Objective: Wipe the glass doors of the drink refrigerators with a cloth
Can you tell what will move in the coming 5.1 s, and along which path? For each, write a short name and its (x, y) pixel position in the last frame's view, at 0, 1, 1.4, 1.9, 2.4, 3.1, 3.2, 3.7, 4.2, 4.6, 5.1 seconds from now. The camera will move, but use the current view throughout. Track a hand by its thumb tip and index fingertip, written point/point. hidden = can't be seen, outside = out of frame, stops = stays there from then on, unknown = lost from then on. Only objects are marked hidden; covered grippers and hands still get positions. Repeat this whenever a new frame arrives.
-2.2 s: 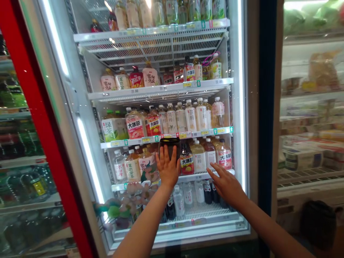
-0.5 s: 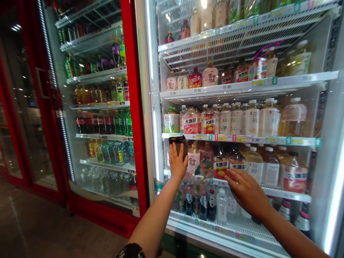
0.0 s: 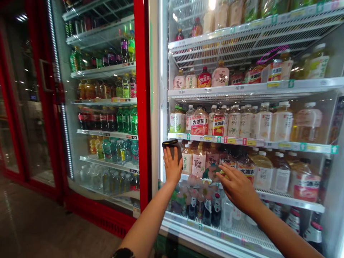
dark cleaning cloth: (172, 150) (160, 157) (156, 158) (155, 139) (159, 131) (193, 138) (187, 141) (203, 136) (218, 132) (236, 142) (247, 130)
left hand: (182, 159)/(178, 148) (167, 162)/(163, 151) (164, 162)/(159, 151) (163, 146)/(160, 135) (168, 140)/(164, 129) (193, 150)/(196, 139) (190, 151)/(192, 140) (203, 147)/(210, 136) (218, 145)/(225, 133) (229, 151)/(240, 141) (243, 146)/(244, 130)
right hand: (223, 183)/(216, 174) (214, 175)/(201, 162) (215, 176)/(201, 162) (216, 176)/(201, 163) (223, 172)/(209, 161) (233, 176)/(219, 165) (237, 176)/(221, 164) (248, 176)/(232, 161) (260, 177)/(244, 161) (269, 177)/(254, 163) (251, 149)/(245, 131)

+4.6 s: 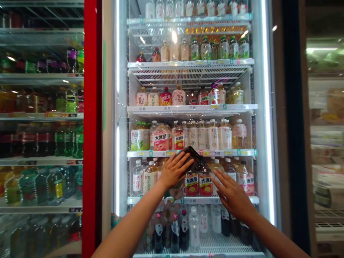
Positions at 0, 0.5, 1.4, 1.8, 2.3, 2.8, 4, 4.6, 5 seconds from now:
dark cleaning cloth: (193, 159) (199, 147) (216, 160) (231, 161) (242, 154) (268, 150) (279, 140) (261, 142) (252, 138)
left hand: (188, 168)/(195, 158) (197, 163)/(196, 148) (200, 176)/(204, 162) (214, 176)/(217, 159) (215, 183)/(217, 159) (214, 180)/(217, 158) (217, 180)/(219, 157) stops
right hand: (220, 189)/(208, 176) (204, 164)/(197, 149) (216, 171)/(212, 158) (229, 170)/(225, 157) (240, 165)/(239, 152) (259, 161)/(266, 149) (270, 148)/(279, 135) (256, 150)/(259, 137) (246, 147)/(249, 134)

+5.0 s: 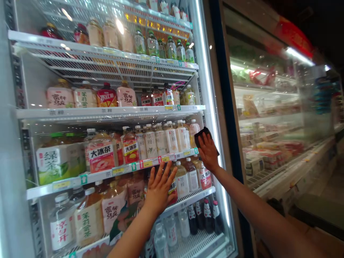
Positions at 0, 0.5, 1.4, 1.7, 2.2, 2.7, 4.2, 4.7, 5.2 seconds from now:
dark cleaning cloth: (205, 140) (195, 151) (178, 156) (172, 145) (159, 148) (144, 154) (94, 180) (79, 179) (39, 179)
left hand: (179, 195)/(177, 169) (178, 197)/(177, 170) (151, 209)/(153, 178) (137, 218)/(137, 183) (132, 220)/(136, 185) (131, 221)/(134, 188) unknown
right hand: (202, 149)/(202, 137) (191, 158)/(188, 147) (178, 165)/(170, 155) (168, 159)/(164, 145) (156, 161)/(150, 147) (145, 168)/(134, 155) (98, 190)/(69, 187) (78, 192)/(53, 190) (44, 198)/(7, 196)

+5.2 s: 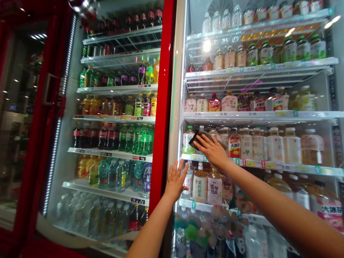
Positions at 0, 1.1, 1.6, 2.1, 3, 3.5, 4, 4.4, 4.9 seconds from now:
dark cleaning cloth: (202, 141) (176, 142) (185, 127) (196, 135) (216, 138) (236, 135) (251, 135) (267, 136) (288, 136)
left hand: (186, 188)/(189, 164) (187, 192)/(188, 167) (186, 192)/(188, 167) (185, 190)/(189, 166) (209, 173)/(206, 149) (224, 174)/(222, 147) unknown
right hand: (203, 152)/(193, 145) (180, 149)/(170, 149) (185, 140)/(176, 133) (195, 145)/(184, 137) (217, 146)/(208, 135) (236, 145)/(226, 133) (255, 146)/(242, 134) (267, 147)/(258, 133) (294, 150)/(282, 133)

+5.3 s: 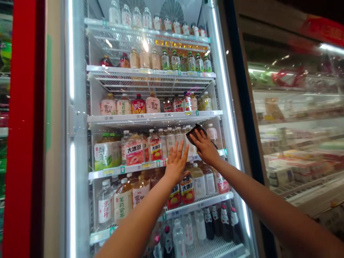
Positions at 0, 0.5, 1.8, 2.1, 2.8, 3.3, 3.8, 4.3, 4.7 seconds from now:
dark cleaning cloth: (198, 135) (214, 129) (237, 119) (237, 124) (227, 123) (232, 123) (234, 121) (223, 114) (215, 114)
left hand: (189, 172)/(189, 145) (203, 169)/(201, 142) (204, 171)/(206, 145) (204, 172)/(205, 146) unknown
right hand: (201, 146)/(192, 133) (213, 142)/(211, 126) (232, 127)/(233, 114) (232, 129)/(233, 116) (225, 128)/(224, 116) (227, 127)/(227, 115) (227, 125)/(226, 114) (218, 122)/(215, 111) (211, 125)/(209, 111)

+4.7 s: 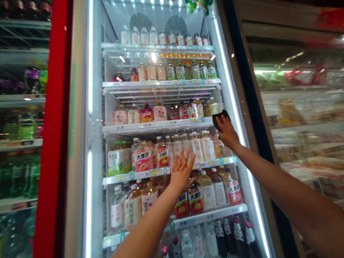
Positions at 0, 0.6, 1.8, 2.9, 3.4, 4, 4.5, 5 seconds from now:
dark cleaning cloth: (221, 120) (203, 124) (188, 127) (148, 137) (136, 145) (133, 137) (103, 142) (79, 156)
left hand: (195, 179)/(196, 154) (166, 185)/(164, 155) (165, 186)/(164, 156) unknown
right hand: (218, 131)/(215, 117) (200, 136)/(198, 123) (185, 136)/(179, 128) (151, 148)/(143, 139) (142, 152)/(131, 148) (133, 150)/(124, 141) (107, 155)/(91, 149) (87, 160)/(71, 161)

